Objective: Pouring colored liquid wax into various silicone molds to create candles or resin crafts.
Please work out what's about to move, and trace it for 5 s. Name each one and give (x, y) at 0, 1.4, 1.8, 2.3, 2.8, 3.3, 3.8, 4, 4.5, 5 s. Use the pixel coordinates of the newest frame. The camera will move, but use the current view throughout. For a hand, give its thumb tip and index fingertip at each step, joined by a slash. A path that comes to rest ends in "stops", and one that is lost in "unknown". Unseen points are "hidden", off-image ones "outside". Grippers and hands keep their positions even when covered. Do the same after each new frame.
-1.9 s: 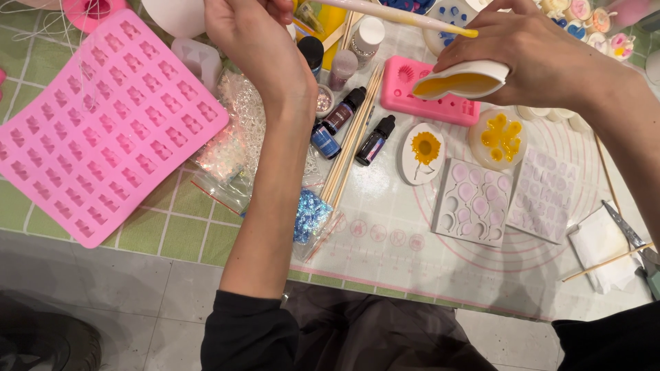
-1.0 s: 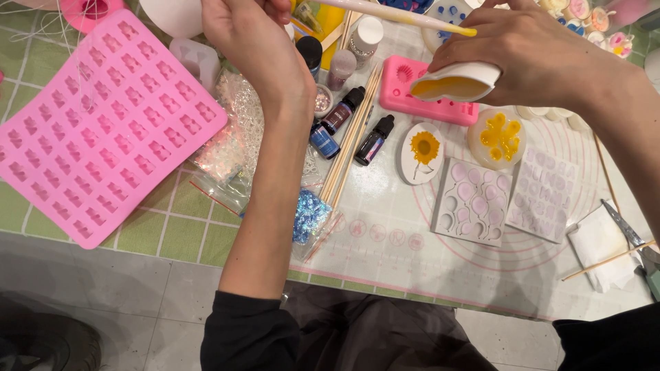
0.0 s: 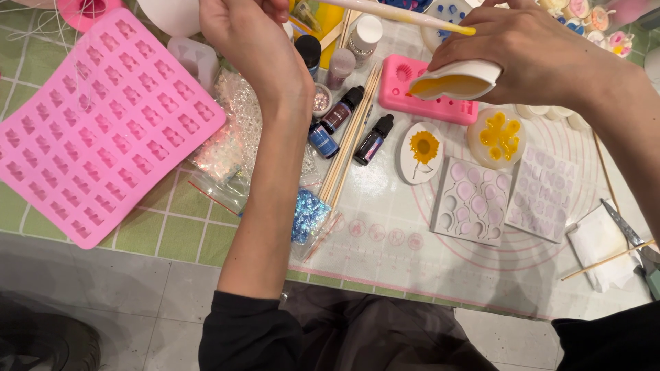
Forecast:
plastic pipette with yellow tip: (364, 5) (366, 4) (369, 3) (369, 3) (369, 4) (375, 4) (377, 4) (380, 1) (472, 10) outside
paper cup of yellow wax: (458, 79) (461, 74) (454, 73) (447, 73) (442, 74) (436, 78) (438, 80) (446, 73) (631, 106) outside
left hand: outside outside outside outside outside outside/(248, 1) outside outside outside outside
right hand: (474, 105)/(433, 72) (463, 96)/(437, 60) (463, 94)/(431, 60) (461, 90)/(423, 61) (455, 92)/(418, 60) (449, 102)/(408, 66) (450, 100)/(413, 67) (456, 95)/(430, 51) (572, 139)/(639, 76) outside

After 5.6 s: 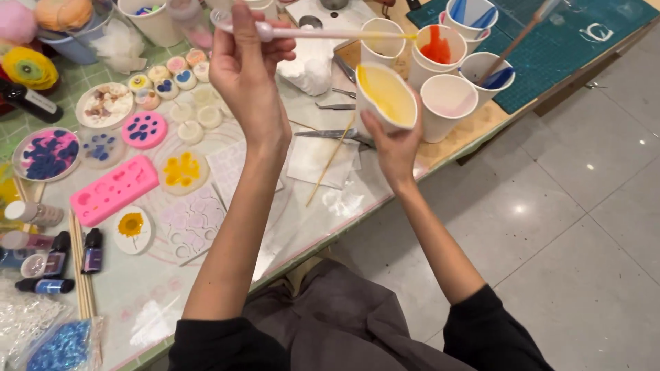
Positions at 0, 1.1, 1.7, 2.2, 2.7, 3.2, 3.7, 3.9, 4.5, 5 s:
plastic pipette with yellow tip: (309, 33) (267, 44) (221, 5) outside (271, 13) (277, 18) (309, 45) (340, 42) (459, 26) (474, 56)
paper cup of yellow wax: (385, 101) (325, 88) (339, 73) outside (407, 4) (406, 20) stops
brown-stained plastic pipette: (519, 39) (519, 39) (519, 39) (519, 39) (519, 39) (519, 39) (519, 39) (505, 33) (516, 21) (531, 20)
left hand: (237, 17)/(260, 21) (180, 38)/(209, 40) (134, 10)/(168, 10) (165, 3)/(197, 0) (178, 16)/(207, 18) (187, 17)/(215, 19) (239, 46)/(257, 46) (272, 37)/(288, 38) (453, 6)/(449, 14) (484, 58)/(471, 54)
right hand: (364, 114)/(397, 84) (316, 110)/(328, 65) (342, 82)/(359, 32) outside (405, 4)/outside (408, 32)/outside unknown

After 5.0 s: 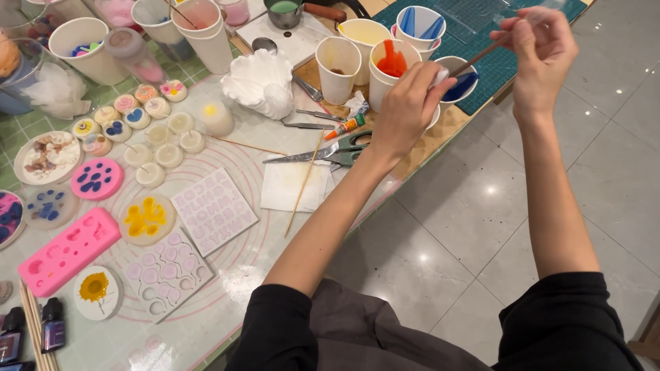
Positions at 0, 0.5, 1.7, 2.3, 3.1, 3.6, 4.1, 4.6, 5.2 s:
plastic pipette with yellow tip: (441, 76) (427, 64) (390, 105) (526, 111) (551, 84) (610, 65) outside outside outside
brown-stained plastic pipette: (493, 47) (554, 35) (372, 88) (537, 116) (577, 76) outside outside outside outside
left hand: (451, 78)/(438, 74) (416, 64)/(412, 61) (368, 166)/(367, 161) (409, 139)/(383, 112) (440, 152)/(432, 132) (613, 84)/(611, 77) outside outside outside
right hand: (516, 26)/(517, 19) (609, 28)/(608, 19) (377, 158)/(370, 146) (509, 156)/(507, 149) (537, 111)/(532, 110) (591, 107)/(579, 105) outside outside outside

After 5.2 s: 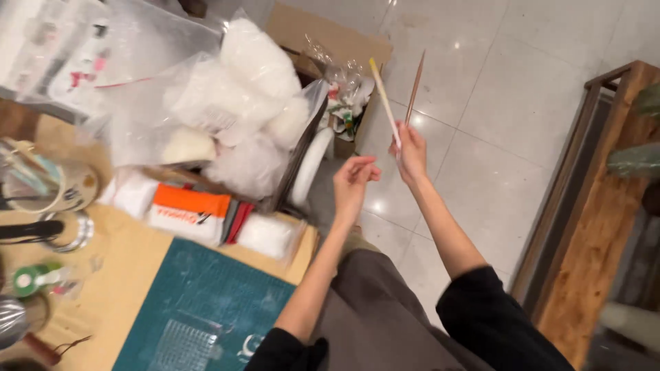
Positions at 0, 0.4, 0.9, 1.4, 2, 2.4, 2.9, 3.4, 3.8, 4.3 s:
plastic pipette with yellow tip: (390, 113) (352, 76) hidden hidden hidden hidden hidden hidden hidden hidden
brown-stained plastic pipette: (414, 95) (359, 71) hidden hidden hidden hidden hidden hidden hidden hidden
left hand: (369, 167)/(373, 161) (342, 119)/(348, 114) (252, 121)/(255, 118) (2, 333)/(57, 268) outside outside outside outside outside outside
right hand: (401, 130)/(392, 129) (368, 91)/(370, 107) (331, 183)/(334, 188) (127, 285)/(93, 270) outside outside outside outside outside outside

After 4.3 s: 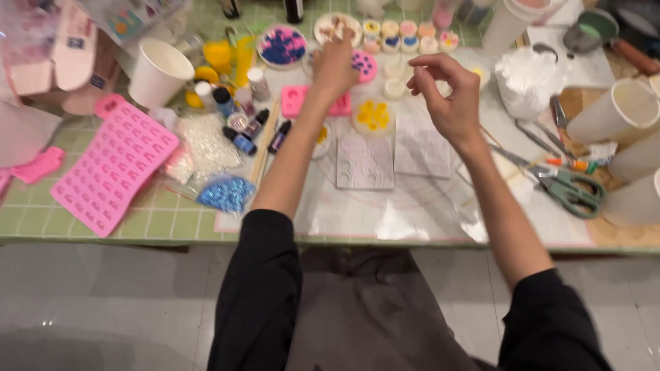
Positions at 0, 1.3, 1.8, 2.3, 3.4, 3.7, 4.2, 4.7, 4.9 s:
round pink mold with blue wax: (360, 66) (382, 65) (476, 45) (476, 47) (508, 48) (508, 49) stops
small rectangular pink mold: (312, 101) (312, 101) (325, 90) (318, 92) (314, 84) stops
round translucent mold with yellow wax: (372, 115) (372, 115) (372, 115) (372, 115) (381, 110) (381, 111) (381, 107) (374, 84) (374, 72)
left hand: (354, 70)/(350, 32) (397, 82)/(378, 12) (333, 89)/(330, 39) (329, 111)/(331, 69) (385, 127)/(395, 83) (385, 125)/(394, 81) (385, 124)/(391, 80) (383, 101)/(381, 55) (383, 89)/(379, 42)
right hand: (415, 77)/(408, 69) (420, 66)/(397, 61) (496, 45)/(483, 43) (502, 53)/(488, 51) (533, 56)/(519, 53) stops

